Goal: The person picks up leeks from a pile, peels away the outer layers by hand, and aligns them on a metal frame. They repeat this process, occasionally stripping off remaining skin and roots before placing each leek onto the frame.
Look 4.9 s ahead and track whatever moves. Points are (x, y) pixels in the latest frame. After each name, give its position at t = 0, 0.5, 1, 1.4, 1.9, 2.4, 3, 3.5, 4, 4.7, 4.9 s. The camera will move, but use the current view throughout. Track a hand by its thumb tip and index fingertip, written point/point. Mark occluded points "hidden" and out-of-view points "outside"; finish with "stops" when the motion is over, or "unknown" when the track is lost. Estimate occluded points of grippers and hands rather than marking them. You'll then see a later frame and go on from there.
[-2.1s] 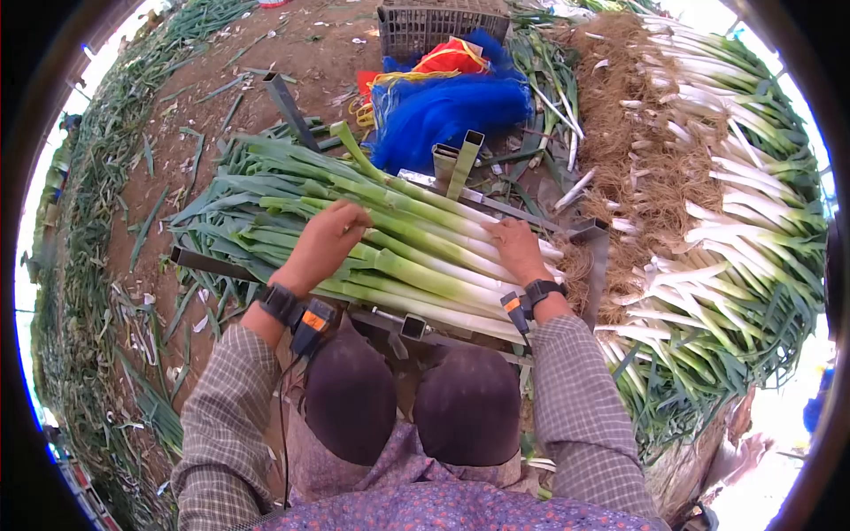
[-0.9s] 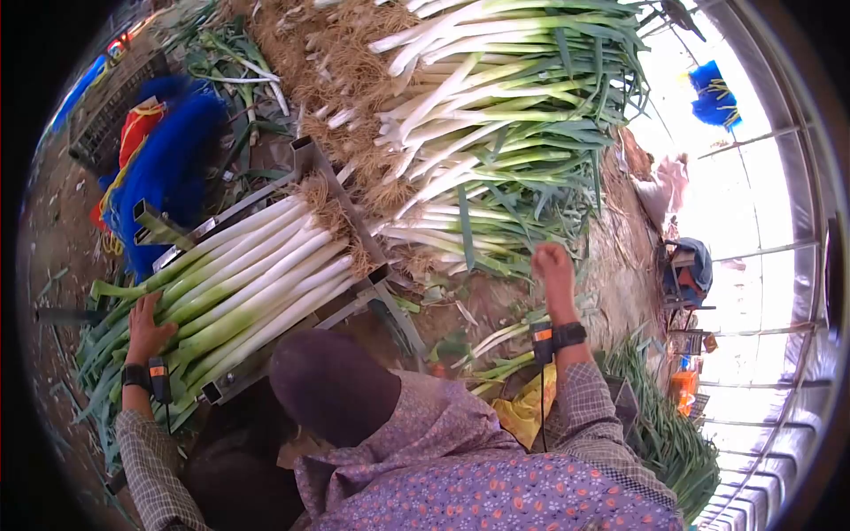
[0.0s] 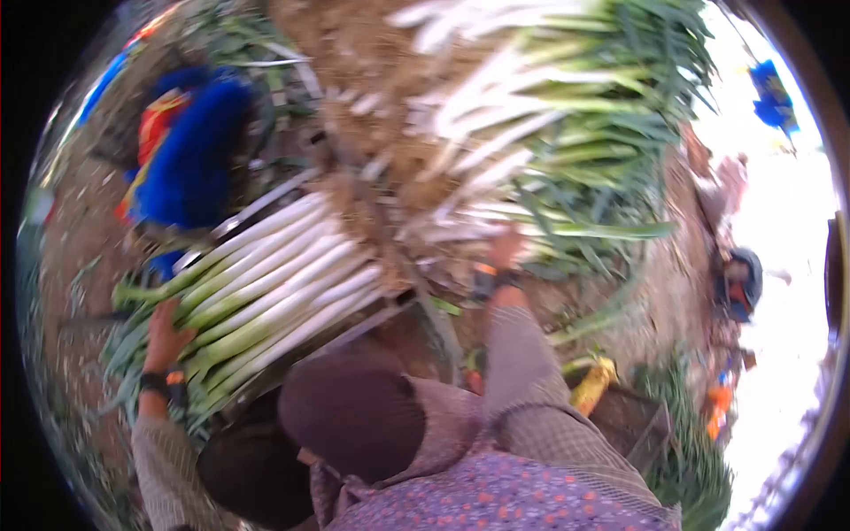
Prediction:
leek with pale green stalk: (564, 230) (175, 129) (211, 263) (227, 256) (235, 249) (235, 249) (235, 249) (235, 249) hidden hidden hidden
slender leek: hidden hidden hidden hidden hidden hidden (593, 306) (646, 268) (179, 319) (199, 302) (209, 305)
left hand: (187, 334)/(174, 299) (187, 339)/(172, 310) (173, 339)/(164, 326) (180, 317)/(166, 291) (181, 317)/(170, 288) (178, 317)/(170, 287) (178, 314)/(170, 286) (183, 323)/(166, 293) (179, 396)/(172, 380) (176, 330)/(171, 317) (180, 327)/(178, 317)
right hand: (492, 224)/(502, 221) (182, 266)/(175, 226) (252, 243)/(234, 239) (268, 243)/(256, 240) (466, 134)/(455, 126) (481, 237)/(489, 228) (589, 297)/(592, 303) (669, 223)/(669, 210) (216, 289)/(206, 284) (278, 265)/(269, 261) (283, 260)/(276, 257)

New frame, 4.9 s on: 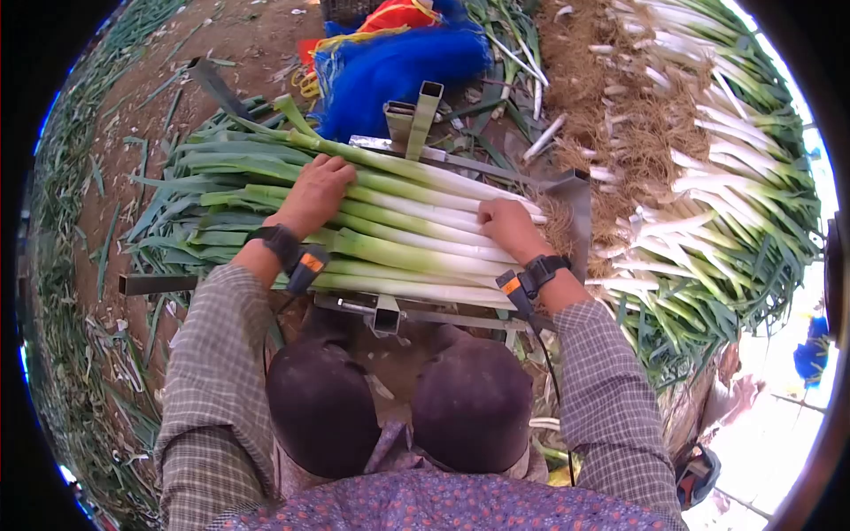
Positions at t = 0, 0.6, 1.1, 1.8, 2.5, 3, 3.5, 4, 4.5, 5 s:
thick leek with broad leaves: hidden hidden (586, 348) (719, 387) hidden hidden hidden (281, 239) (354, 285) (383, 277)
strip of peeled leek skin: hidden hidden hidden hidden hidden (326, 164) (390, 293) (417, 343) (430, 367) (430, 367)
left hand: (342, 194)/(351, 184) (330, 213)/(335, 195) (322, 208)/(329, 191) (431, 184)/(445, 164) unknown
right hand: (488, 228)/(482, 221) (687, 318)/(682, 308) (582, 331)/(571, 335) (736, 405)/(740, 386) outside (376, 452)/(375, 426) outside/(413, 482) (517, 413)/(529, 386) (475, 302)/(474, 285) (498, 305)/(498, 293)

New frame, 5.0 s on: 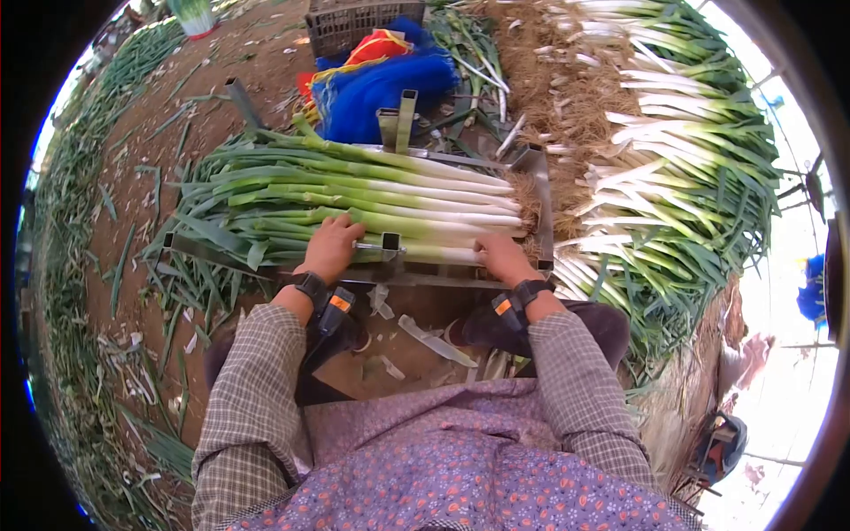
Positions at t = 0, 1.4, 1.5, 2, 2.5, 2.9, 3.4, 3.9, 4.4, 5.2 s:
long white leek with roots: hidden (602, 313) (607, 331) (653, 207) (370, 227) (382, 230) (406, 222) hidden hidden hidden
long white leek with roots: hidden hidden hidden hidden hidden hidden hidden (567, 309) (593, 358) (570, 124)
left hand: (351, 246)/(358, 237) (323, 248)/(330, 237) (329, 246)/(332, 236) (355, 249)/(360, 236) (350, 256)/(356, 241) (347, 232)/(350, 218) (343, 237)/(349, 228) (335, 236)/(338, 229) (334, 235)/(337, 227) (346, 249)/(352, 227)
right hand: (483, 256)/(481, 246) (595, 296)/(590, 298) (601, 317)/(596, 316) (656, 223)/(648, 183) (458, 235)/(439, 225) (478, 230)/(473, 228) (639, 228)/(633, 223) (564, 299)/(568, 294) (569, 363)/(585, 359) (550, 226)/(543, 201)

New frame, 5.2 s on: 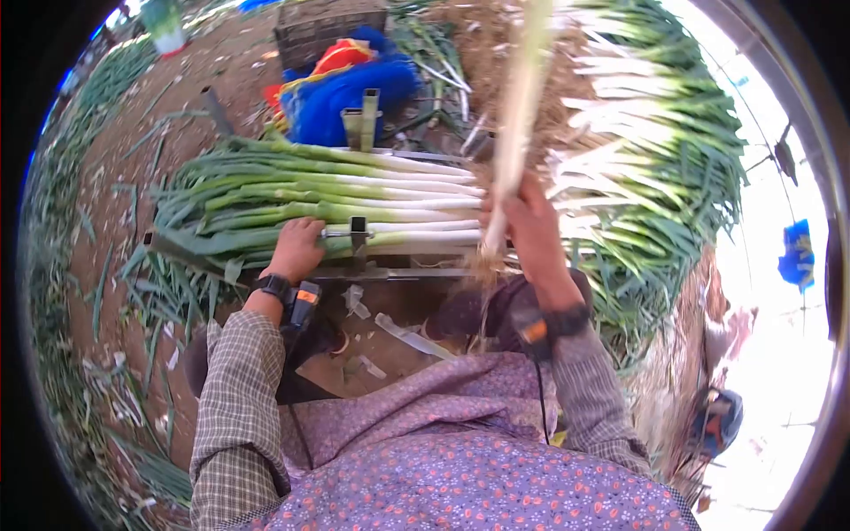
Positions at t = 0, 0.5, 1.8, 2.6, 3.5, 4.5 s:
long white leek with roots: (522, 106) (364, 230) (370, 235) hidden hidden hidden
small bunch of leeks: hidden hidden hidden (589, 381) (678, 236) (322, 194)
left hand: (317, 246)/(322, 224) (319, 237)/(326, 222) (314, 223)/(316, 210) (311, 222)/(322, 206) (273, 258)/(272, 238) (289, 259)/(289, 236)
right hand: (507, 195)/(499, 174) (451, 222)/(441, 218) (552, 246)/(537, 251) (601, 370)/(595, 369) (704, 217)/(697, 177) (402, 193)/(398, 182)

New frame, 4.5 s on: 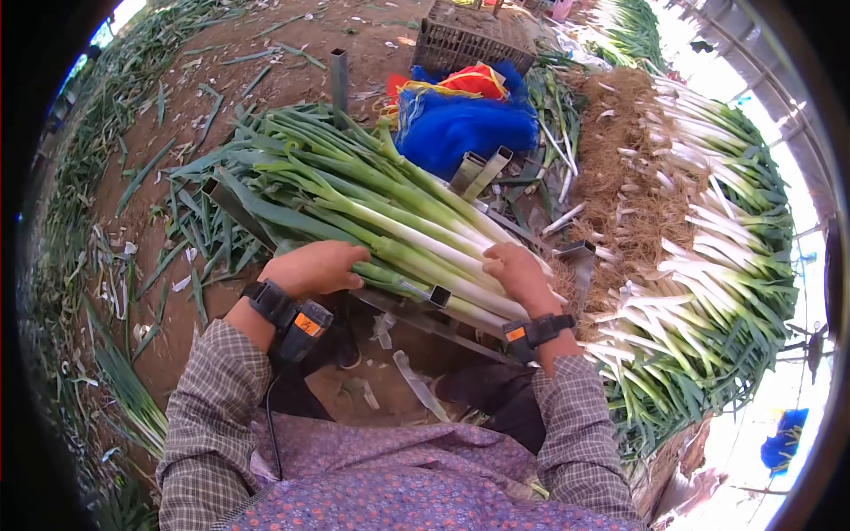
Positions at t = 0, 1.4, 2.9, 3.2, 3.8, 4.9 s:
small bunch of leeks: (412, 228) (448, 249) (448, 251) (461, 252) (445, 250) hidden
left hand: (353, 285)/(362, 259) (387, 241)/(401, 219) (401, 238)/(412, 227) (419, 251)/(434, 242) (413, 236)/(427, 232) (360, 175)/(368, 178)
right hand: (489, 269)/(490, 256) (537, 294)/(539, 291) (597, 261)/(595, 264) (533, 280)/(535, 269) (518, 281)/(515, 280) (520, 306)/(525, 286)

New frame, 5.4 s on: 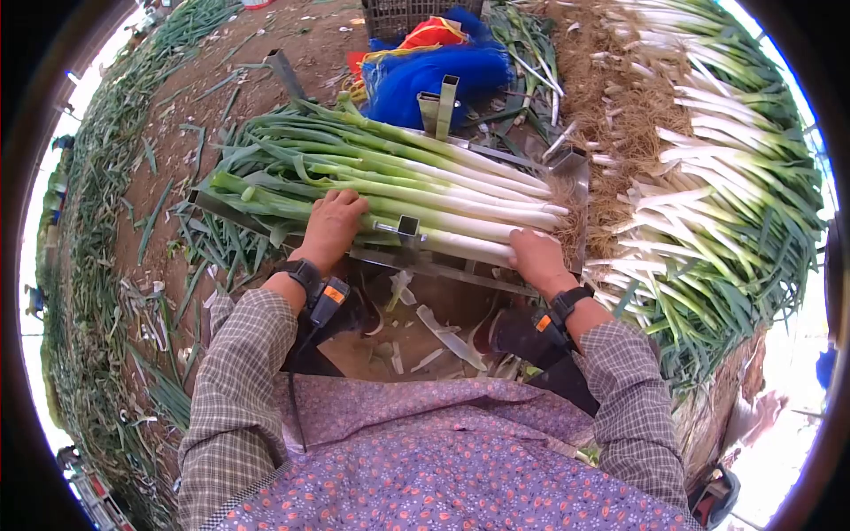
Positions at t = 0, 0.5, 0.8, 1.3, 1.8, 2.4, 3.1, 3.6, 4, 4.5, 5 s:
left hand: (355, 222)/(364, 210) (357, 231)/(364, 210) (359, 231)/(364, 212) (361, 230)/(366, 214) (388, 184)/(390, 174) (392, 203)/(405, 183) (310, 140)/(317, 131) (293, 159)/(299, 148) (286, 183)/(288, 173) (338, 216)/(335, 203) (390, 214)/(397, 203)
right hand: (515, 260)/(517, 244) (526, 248)/(523, 244) (524, 250)/(518, 246) (518, 253)/(517, 254) (513, 218)/(513, 213) (516, 217)/(521, 216) (400, 240)/(394, 232) (282, 301)/(280, 284) (257, 312)/(266, 296) (298, 346)/(313, 330) (418, 346)/(413, 334)

